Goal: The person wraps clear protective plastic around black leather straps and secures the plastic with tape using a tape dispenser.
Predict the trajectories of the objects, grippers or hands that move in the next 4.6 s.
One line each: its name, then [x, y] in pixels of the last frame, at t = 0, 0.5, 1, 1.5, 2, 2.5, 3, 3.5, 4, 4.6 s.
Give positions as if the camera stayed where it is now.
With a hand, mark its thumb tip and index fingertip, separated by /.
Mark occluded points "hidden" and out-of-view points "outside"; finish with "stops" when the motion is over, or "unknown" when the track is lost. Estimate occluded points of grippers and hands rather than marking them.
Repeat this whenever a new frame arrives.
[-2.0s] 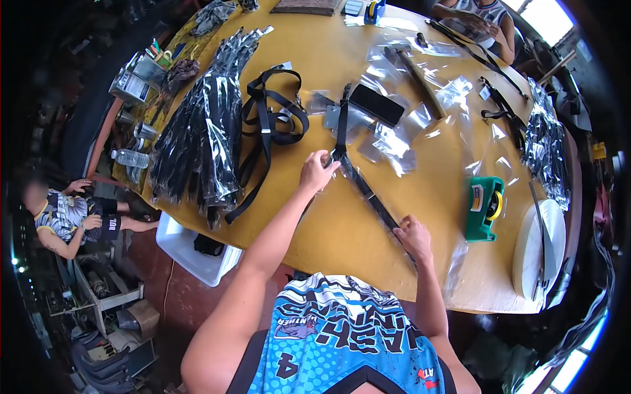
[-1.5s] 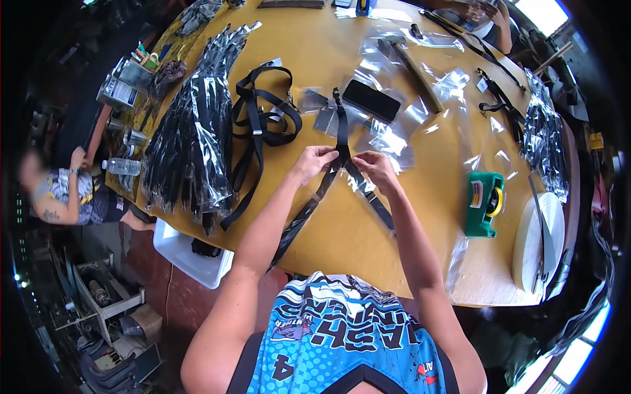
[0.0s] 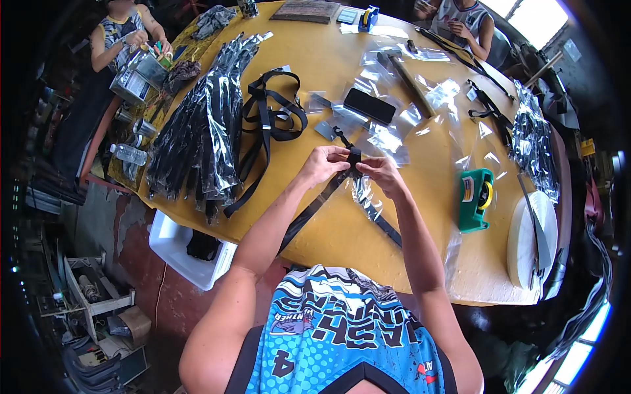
left hand: [349, 165]/[350, 154] [349, 168]/[344, 164] [344, 174]/[343, 170] [342, 174]/[339, 168] [340, 171]/[338, 169] [341, 173]/[339, 159] [335, 171]/[334, 157] [338, 172]/[337, 160] [337, 167]/[330, 155] [340, 173]/[337, 168]
right hand: [357, 165]/[356, 165] [354, 164]/[352, 166] [350, 166]/[349, 167] [350, 167]/[350, 166] [345, 166]/[348, 165] [343, 166]/[345, 167] [340, 165]/[342, 165] stops

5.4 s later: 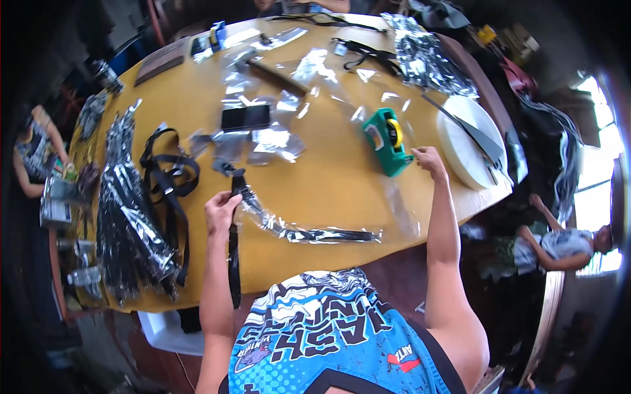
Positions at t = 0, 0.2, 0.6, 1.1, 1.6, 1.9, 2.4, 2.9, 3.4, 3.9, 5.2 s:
black Y-shaped strap in plastic sleeves: [240, 191] [239, 190] [241, 191] [242, 188] [255, 190] [252, 190] [250, 191] [246, 186] [249, 187] [252, 191] [233, 176]
piece of clear tape: hidden [407, 154] [409, 159] [409, 162] [281, 170] [237, 180] [239, 192] [240, 191] [246, 194] hidden hidden
left hand: [239, 197]/[236, 194] [239, 198]/[237, 195] [240, 197]/[238, 194] [241, 196]/[238, 193] [247, 195]/[243, 193] [248, 197]/[244, 194] [248, 197]/[243, 193] [239, 195]/[235, 188] [240, 194]/[240, 189] [242, 189]/[244, 182] [209, 125]/[212, 129]
right hand: [411, 150]/[413, 153] [405, 153]/[406, 156] [412, 158]/[413, 163] [408, 163]/[410, 170] [291, 198]/[284, 174] [248, 194]/[240, 177] [242, 195]/[237, 180] [241, 189]/[249, 173] [247, 188]/[247, 189] [250, 198]/[245, 187] [255, 125]/[267, 126]

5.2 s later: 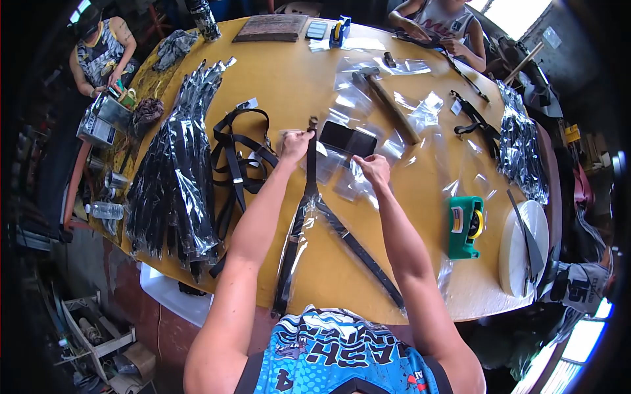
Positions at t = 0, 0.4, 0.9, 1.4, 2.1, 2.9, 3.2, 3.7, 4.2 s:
small clear plastic bag: [357, 169] [360, 172] [353, 190] [360, 165] [361, 186] [329, 119] [301, 145] [294, 243] [312, 258]
left hand: [312, 133]/[312, 139] [313, 142]/[302, 134] [349, 202]/[351, 194] [349, 196]/[351, 198] [291, 136]/[272, 125] [311, 116]/[314, 112] [299, 136]/[306, 130] [277, 209]/[280, 205] [260, 197]/[261, 191]
right hand: [358, 156]/[368, 161] [368, 164]/[364, 167] [362, 182]/[360, 179] [387, 151]/[392, 146] [362, 170]/[370, 155] [342, 133]/[344, 135] [314, 162]/[314, 150] [296, 256]/[298, 257] [307, 259]/[311, 264]

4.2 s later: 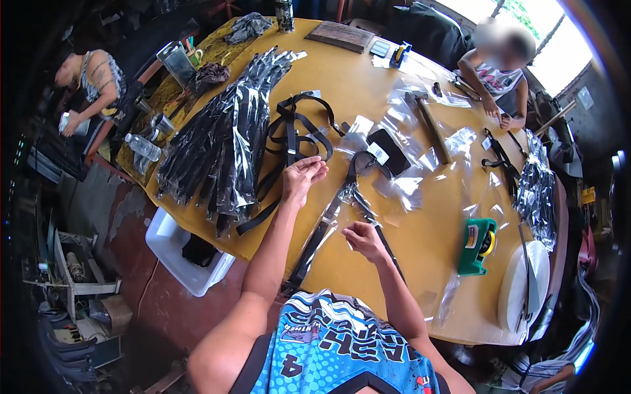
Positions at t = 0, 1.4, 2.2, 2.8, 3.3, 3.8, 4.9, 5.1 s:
small clear plastic bag: [345, 232] [401, 224] [371, 239] [374, 252] [368, 254] [363, 250] [379, 255] [380, 255]
left hand: [317, 164]/[319, 159] [331, 226]/[339, 215] [367, 242]/[369, 240] [375, 242]/[376, 238] [364, 256]/[370, 248] [359, 256]/[355, 256] [383, 238]/[385, 234] [385, 239]/[386, 234]
right hand: [343, 230]/[344, 237] [414, 227]/[415, 220] [378, 250]/[377, 244] [377, 247]/[379, 249] [372, 244]/[372, 243] [366, 242]/[368, 231] [389, 239]/[391, 239] [390, 238]/[391, 238]

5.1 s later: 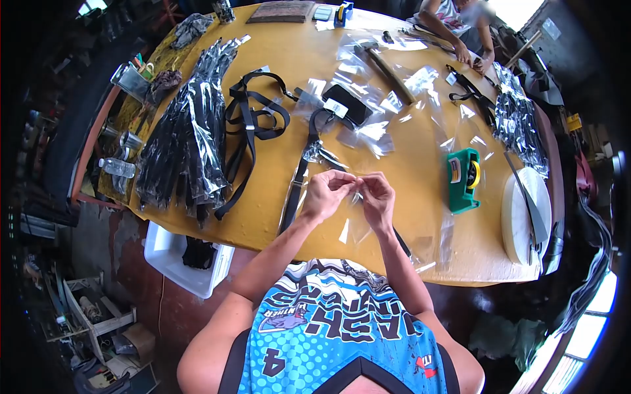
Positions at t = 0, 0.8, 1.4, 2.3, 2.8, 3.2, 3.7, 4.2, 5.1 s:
small clear plastic bag: [354, 202] [350, 197] [343, 195] [314, 210] [304, 193] [288, 159] [267, 99] [296, 86] [301, 94]
left hand: [353, 184]/[353, 179] [344, 193]/[347, 185] [339, 191]/[339, 193] [311, 221]/[314, 220] [300, 196]/[303, 194] [278, 165]/[283, 161] [256, 101]/[259, 100] [280, 81]/[285, 82] [298, 99]/[301, 98]
right hand: [358, 181]/[359, 182] [348, 189]/[349, 187] [345, 187]/[345, 181] [325, 198]/[320, 192] [323, 119]/[337, 124] [338, 107]/[341, 102] [333, 80]/[335, 78] [295, 119]/[293, 114] [303, 114]/[311, 119]

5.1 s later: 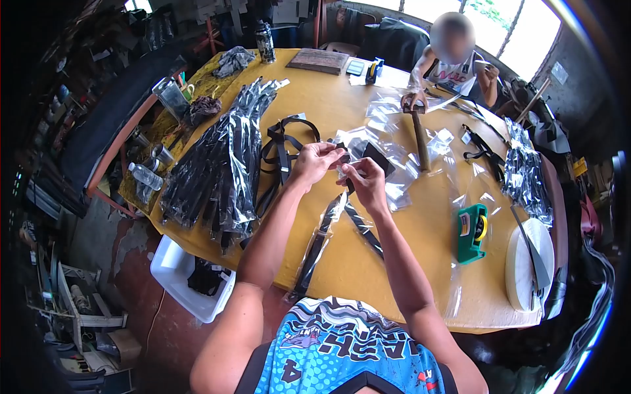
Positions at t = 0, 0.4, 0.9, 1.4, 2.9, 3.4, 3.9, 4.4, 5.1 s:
black Y-shaped strap in plastic sleeves: [348, 193] [347, 194] [346, 198] [342, 207] [339, 202] [336, 204] [338, 206] stops
small clear plastic bag: [344, 148] [344, 149] [342, 148] [344, 148] [340, 144] [329, 142] [339, 144] [338, 149] [337, 153]
left hand: [341, 152]/[342, 151] [341, 162]/[342, 161] [336, 154]/[337, 154] [342, 164]/[340, 151] [345, 164]/[343, 158] [335, 159]/[334, 155] [335, 163]/[332, 152] [331, 159]/[331, 157] [343, 171]/[339, 162]
right hand: [344, 166]/[350, 171] [341, 170]/[362, 160] [338, 182]/[338, 168] [345, 175]/[343, 182] [333, 194]/[330, 188] [335, 188]/[330, 184] stops

